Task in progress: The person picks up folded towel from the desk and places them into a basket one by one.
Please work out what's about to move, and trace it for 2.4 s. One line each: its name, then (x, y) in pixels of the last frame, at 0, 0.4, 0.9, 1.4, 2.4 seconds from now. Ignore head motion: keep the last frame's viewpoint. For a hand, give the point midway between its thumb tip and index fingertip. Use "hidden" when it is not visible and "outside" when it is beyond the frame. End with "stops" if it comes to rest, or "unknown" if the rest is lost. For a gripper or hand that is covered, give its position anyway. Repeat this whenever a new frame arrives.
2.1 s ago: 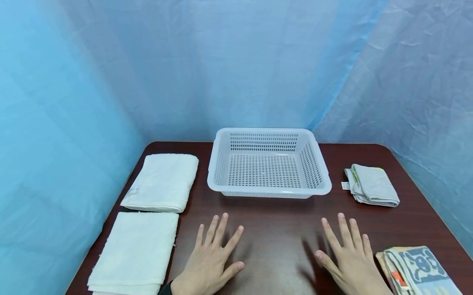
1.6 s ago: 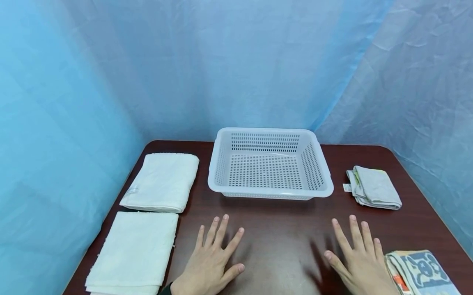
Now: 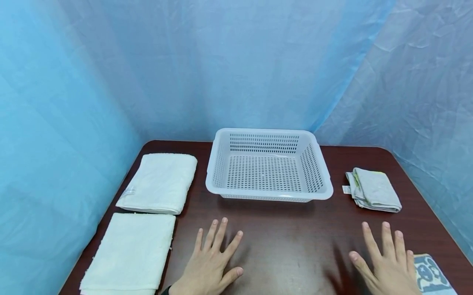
right hand: (360, 234) (363, 233) (376, 229) (388, 232) (399, 237)

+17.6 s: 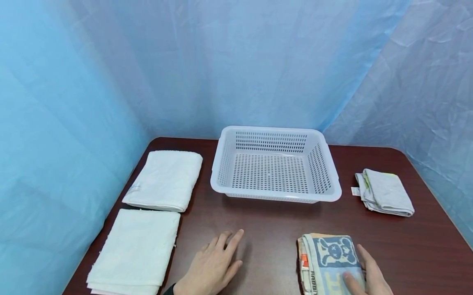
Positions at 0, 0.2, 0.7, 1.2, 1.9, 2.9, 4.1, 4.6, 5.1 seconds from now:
folded rabbit-print towel: (332, 267) (325, 266) (319, 267) (312, 265) (308, 263) (298, 261) (287, 258) (283, 259) (279, 258)
left hand: (244, 246) (243, 246) (242, 245) (241, 246) (245, 247) (245, 244) (252, 252) stops
right hand: (350, 257) (343, 256) (332, 257) (321, 263) (316, 264) (306, 262) (296, 263) (291, 261) (285, 263)

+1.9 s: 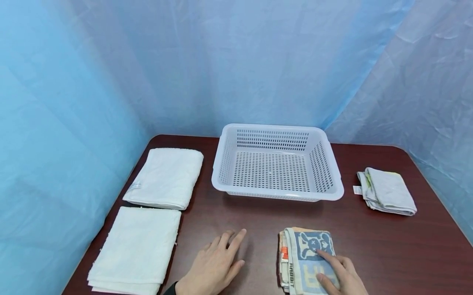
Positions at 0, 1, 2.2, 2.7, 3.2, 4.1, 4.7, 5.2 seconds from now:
folded rabbit-print towel: (309, 262) (299, 260) (288, 257) (284, 258) (280, 257) (276, 253) stops
left hand: (246, 245) (246, 242) (253, 250) (254, 250) (256, 251) (264, 246) stops
right hand: (318, 263) (308, 261) (297, 262) (293, 260) (287, 262) (279, 258) stops

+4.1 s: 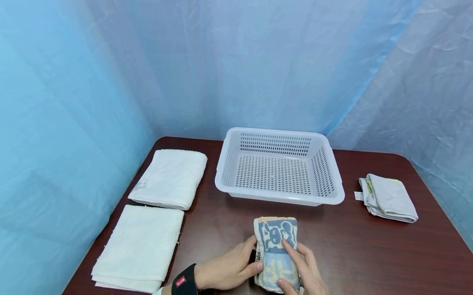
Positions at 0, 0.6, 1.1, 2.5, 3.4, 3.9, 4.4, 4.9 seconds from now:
folded rabbit-print towel: (276, 254) (275, 251) (274, 252) (275, 251) (277, 247) (278, 244) (280, 236) (282, 226)
left hand: (264, 247) (263, 242) (262, 245) (262, 241) (261, 230) (262, 228) (264, 218) (265, 207)
right hand: (279, 259) (281, 256) (281, 257) (284, 256) (296, 237) (289, 234) (286, 224) (287, 215)

